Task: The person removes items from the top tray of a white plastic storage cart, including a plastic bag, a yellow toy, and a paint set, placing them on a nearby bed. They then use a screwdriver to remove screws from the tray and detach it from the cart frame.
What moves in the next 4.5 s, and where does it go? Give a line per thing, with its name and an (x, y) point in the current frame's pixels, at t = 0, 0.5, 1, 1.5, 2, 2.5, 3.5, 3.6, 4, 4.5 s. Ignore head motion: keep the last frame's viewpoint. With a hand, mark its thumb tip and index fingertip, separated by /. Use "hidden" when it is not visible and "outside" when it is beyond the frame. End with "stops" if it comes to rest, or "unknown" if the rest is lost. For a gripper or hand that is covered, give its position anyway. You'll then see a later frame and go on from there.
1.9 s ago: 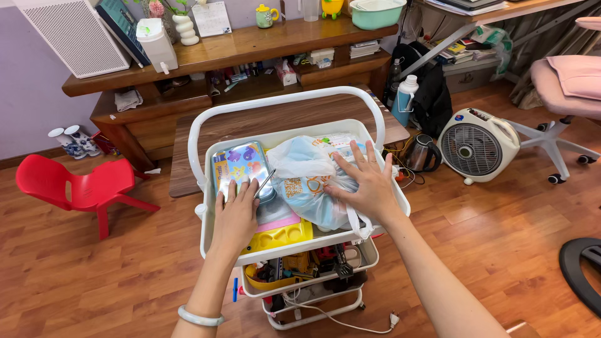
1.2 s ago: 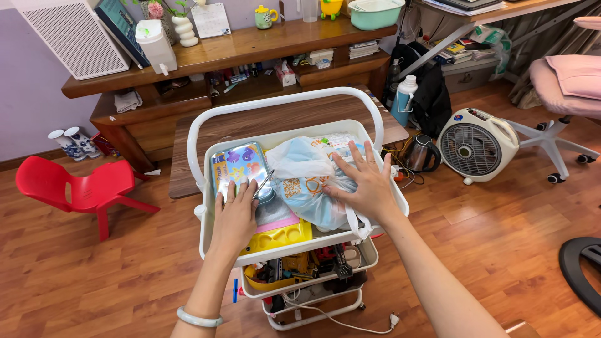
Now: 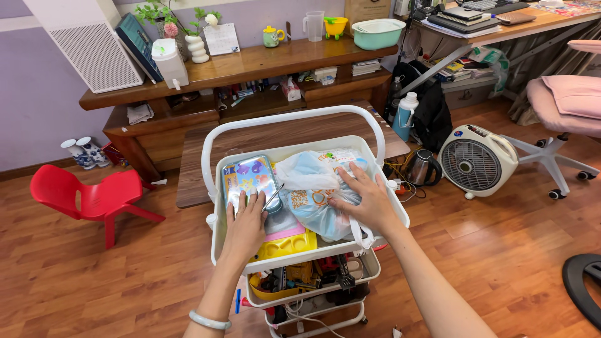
white plastic storage cart: (308, 239) (308, 239) (307, 243) (302, 229) (290, 192) (280, 179) (283, 184) (284, 187) (276, 214) (256, 242)
screwdriver with black and orange handle: (267, 204) (234, 215) (194, 229) (209, 254) (218, 212) (212, 197) (213, 205) (211, 211) (191, 236) (141, 276)
left hand: (263, 213)/(261, 193) (258, 200)/(258, 180) (206, 233)/(194, 230) (211, 226)/(224, 234) (215, 183)/(228, 192) (209, 169)/(220, 175) (210, 180)/(221, 185) (209, 183)/(219, 188) (190, 210)/(203, 218) (165, 252)/(145, 229)
right hand: (331, 204)/(339, 170) (364, 176)/(377, 152) (400, 207)/(389, 194) (390, 197)/(381, 187) (361, 154)/(352, 154) (344, 145)/(337, 148) (349, 149)/(343, 152) (351, 152)/(345, 157) (355, 183)/(346, 185) (324, 198)/(331, 174)

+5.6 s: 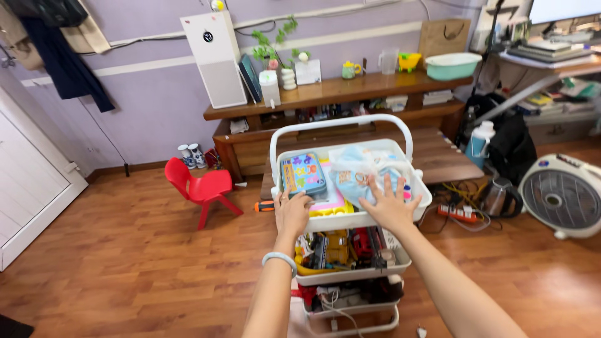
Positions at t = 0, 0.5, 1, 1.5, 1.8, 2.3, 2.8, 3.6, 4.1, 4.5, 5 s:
white plastic storage cart: (346, 225) (347, 218) (344, 202) (352, 214) stops
white and blue plastic bag: (368, 174) (368, 174) (368, 174) (363, 180) (345, 173) (218, 181) outside hidden hidden hidden hidden
blue tin box with colorful pictures: (303, 175) (303, 175) (303, 175) (303, 175) (303, 175) (303, 175) (303, 175) (303, 175) (303, 175) (316, 178) (324, 188)
screwdriver with black and orange handle: (277, 205) (273, 202) (265, 215) (267, 208) (282, 198) (193, 204) outside (267, 224) (400, 180) (407, 176) (361, 179)
left hand: (309, 203)/(311, 202) (306, 201)/(310, 201) (299, 213)/(300, 206) (298, 209)/(297, 200) (312, 176)/(300, 171) (215, 196)/(195, 182) outside (234, 198)/(251, 192) (340, 185)/(310, 174) (342, 199)/(316, 178) (320, 195)/(299, 195)
right hand: (360, 202)/(370, 177) (359, 202)/(369, 176) (362, 203)/(369, 173) (368, 191)/(387, 164) (360, 169)/(364, 165) (235, 188)/(231, 180) outside (281, 238)/(282, 222) (402, 186)/(400, 198) (412, 182)/(405, 193) (358, 181)/(353, 193)

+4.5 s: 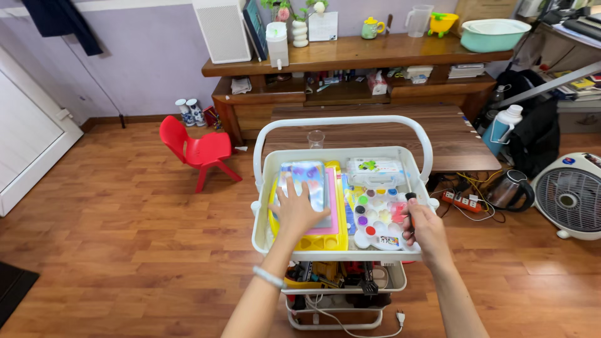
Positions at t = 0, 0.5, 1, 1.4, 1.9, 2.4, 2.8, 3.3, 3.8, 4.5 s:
blue tin box with colorful pictures: (303, 186) (313, 193) (321, 193) (331, 179) (181, 240) outside outside outside hidden hidden
yellow toy drawing board: (317, 208) (314, 209) (316, 206) (330, 196) (186, 255) outside outside outside hidden hidden
screwdriver with black and orange handle: (410, 195) (355, 191) (363, 180) (380, 166) (235, 198) (108, 335) (211, 240) (338, 167) (416, 181) (411, 184)
left hand: (330, 212)/(304, 182) (308, 201)/(285, 196) (309, 200)/(290, 193) (316, 194)/(285, 184) (151, 263)/(160, 246) outside outside outside (341, 194)/(343, 197) (366, 170)/(360, 178)
right hand: (414, 203)/(404, 214) (351, 194)/(344, 204) (341, 195)/(348, 194) (357, 184)/(367, 181) (221, 237)/(233, 227) outside (215, 259)/(214, 260) (333, 183)/(329, 183) (408, 190)/(418, 195) (390, 210)/(408, 202)

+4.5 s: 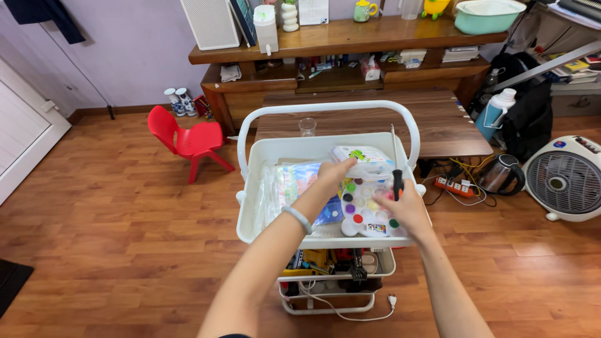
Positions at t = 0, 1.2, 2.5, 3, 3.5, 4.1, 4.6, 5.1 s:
paint set with colored pots: (370, 208) (377, 212) outside outside stops
small white box with green picture: (362, 161) (375, 187) outside outside stops
colorful books in plastic sleeve: (305, 192) (305, 192) (305, 192) (305, 192) (305, 192) (337, 185) (327, 188) (325, 181)
screwdriver with black and orange handle: (397, 172) (424, 170) outside outside (299, 222) (384, 163) (392, 162) (397, 151)
left hand: (353, 159)/(348, 167) (380, 185)/(381, 182) outside outside outside (235, 238)/(232, 221) (305, 225)/(296, 204) (301, 225)/(293, 212)
right hand: (376, 198)/(394, 189) (400, 180)/(415, 182) outside outside (295, 243)/(291, 238) (380, 172)/(388, 180) (372, 175)/(386, 178) (374, 166)/(385, 165)

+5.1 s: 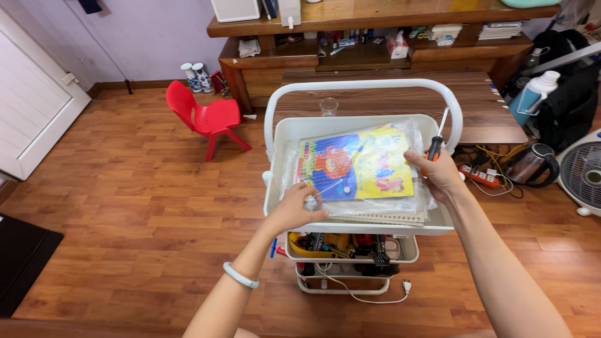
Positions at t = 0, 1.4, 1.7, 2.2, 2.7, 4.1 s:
colorful books in plastic sleeve: (355, 171) (124, 232) outside outside outside hidden
screwdriver with black and orange handle: (438, 141) hidden (103, 272) outside (190, 281) (454, 245)
left hand: (326, 216)/(318, 202) (102, 307)/(109, 289) outside outside outside (352, 238)/(336, 240)

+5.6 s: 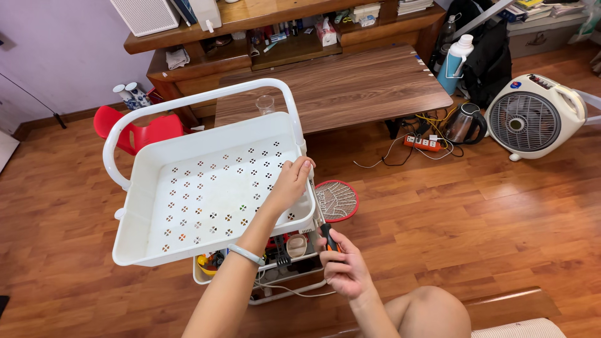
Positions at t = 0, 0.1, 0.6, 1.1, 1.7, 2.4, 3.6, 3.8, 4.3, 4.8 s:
screwdriver with black and orange handle: (325, 227) (325, 226) (333, 223) (327, 221) (328, 217) (329, 217) (323, 216) (321, 217) (320, 214) (323, 210)
left hand: (307, 163)/(314, 167) (307, 164)/(313, 168) (306, 164)/(311, 168) (306, 161)/(312, 165) (304, 159)/(308, 161) (301, 158)/(305, 161) (296, 156)/(303, 161) stops
right hand: (336, 232)/(323, 231) (335, 228)/(322, 226) (345, 226)/(336, 229) (330, 228)/(334, 231) (329, 225)/(332, 228) (329, 218)/(329, 224) (322, 226)/(320, 232) (320, 222)/(318, 229) (324, 217)/(317, 226) (324, 217)/(327, 219)

